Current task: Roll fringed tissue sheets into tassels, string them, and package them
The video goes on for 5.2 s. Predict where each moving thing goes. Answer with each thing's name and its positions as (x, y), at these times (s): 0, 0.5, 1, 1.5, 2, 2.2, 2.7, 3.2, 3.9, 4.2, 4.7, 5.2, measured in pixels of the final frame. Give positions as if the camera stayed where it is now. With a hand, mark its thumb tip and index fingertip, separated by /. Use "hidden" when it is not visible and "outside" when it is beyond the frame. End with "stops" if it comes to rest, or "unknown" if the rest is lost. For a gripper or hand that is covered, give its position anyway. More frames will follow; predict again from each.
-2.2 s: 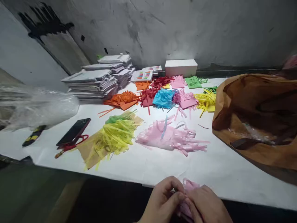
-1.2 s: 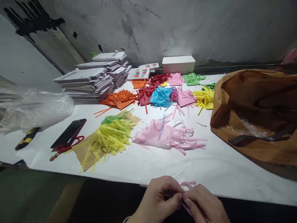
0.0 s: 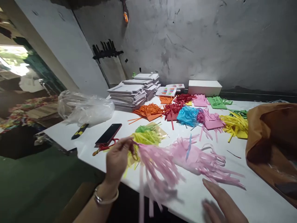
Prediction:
pink tissue tassel: (157, 164) (145, 150) stops
pink fringed tissue sheet: (197, 160) (196, 157) (215, 192) (220, 207) (229, 207) (224, 203) (227, 203) (223, 203) (215, 196) (215, 194) stops
left hand: (131, 141)/(133, 138) (194, 174)/(201, 170) (192, 170)/(194, 159) (210, 218)/(215, 215) (209, 215)/(215, 214) (210, 214)/(218, 215) (211, 214)/(215, 214) (215, 215)/(214, 217) (198, 185)/(198, 195) (196, 184)/(197, 195) (193, 186)/(196, 195) (197, 183)/(198, 187)
right hand: (208, 197)/(201, 179) (201, 172)/(194, 170) (256, 220)/(233, 206) outside/(230, 216) (278, 222)/(262, 194) (253, 217)/(243, 183) outside outside/(239, 222) (227, 190)/(226, 183) (228, 186)/(224, 175) (226, 181)/(225, 168) (234, 205)/(222, 201)

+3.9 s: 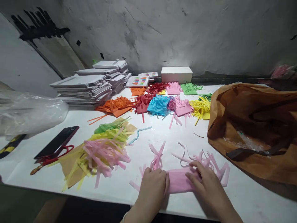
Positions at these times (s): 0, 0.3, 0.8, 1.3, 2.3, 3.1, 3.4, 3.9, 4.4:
pink fringed tissue sheet: (179, 180) (178, 179) (177, 178) (176, 178) (179, 186) (180, 192) (179, 189) (179, 193) (186, 210)
left hand: (163, 174)/(164, 184) (162, 174)/(163, 184) (160, 176)/(163, 184) (162, 174)/(163, 177) (163, 179)/(163, 184) (169, 191)/(170, 197) (162, 186)/(166, 190) (172, 199)/(175, 200) (175, 206)/(175, 212)
right hand: (189, 172)/(188, 166) (189, 168)/(187, 159) (187, 165)/(187, 152) (189, 186)/(181, 186) (194, 175)/(193, 179) (196, 192)/(189, 196) (195, 182)/(193, 187) (186, 202)/(185, 204) (202, 214)/(197, 220)

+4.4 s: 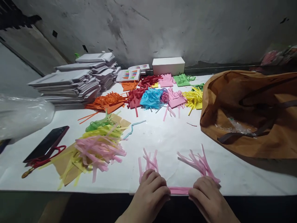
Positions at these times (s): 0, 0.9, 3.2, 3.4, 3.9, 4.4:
pink fringed tissue sheet: (179, 191) (181, 190) hidden hidden (228, 178) (190, 206)
left hand: (170, 190)/(170, 195) (167, 188)/(175, 191) (227, 125)/(228, 127) (231, 123)/(231, 124) (226, 164)/(218, 161) (178, 191)/(184, 195)
right hand: (194, 193)/(190, 198) (197, 187)/(189, 193) unknown

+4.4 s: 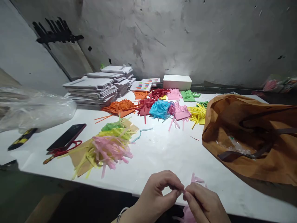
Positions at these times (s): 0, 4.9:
left hand: (180, 192)/(185, 195) (163, 114)/(165, 112)
right hand: (187, 193)/(187, 207) (172, 134)/(169, 135)

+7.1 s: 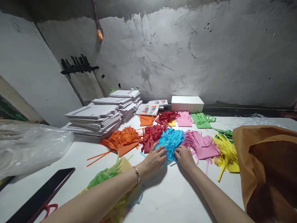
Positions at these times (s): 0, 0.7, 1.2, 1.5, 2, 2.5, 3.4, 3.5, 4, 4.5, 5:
blue fringed tissue sheet: hidden hidden hidden hidden (170, 145) (169, 145) (170, 143) (171, 143) (170, 144) (165, 141) (146, 189)

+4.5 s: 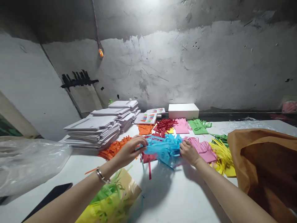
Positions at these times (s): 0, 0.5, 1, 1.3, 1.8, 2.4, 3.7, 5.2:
blue fringed tissue sheet: (163, 149) (146, 192) outside outside outside outside outside outside
left hand: (147, 147)/(146, 150) (141, 178)/(143, 179) outside outside outside outside outside outside
right hand: (176, 152)/(176, 149) (179, 158)/(175, 147) outside outside outside unknown

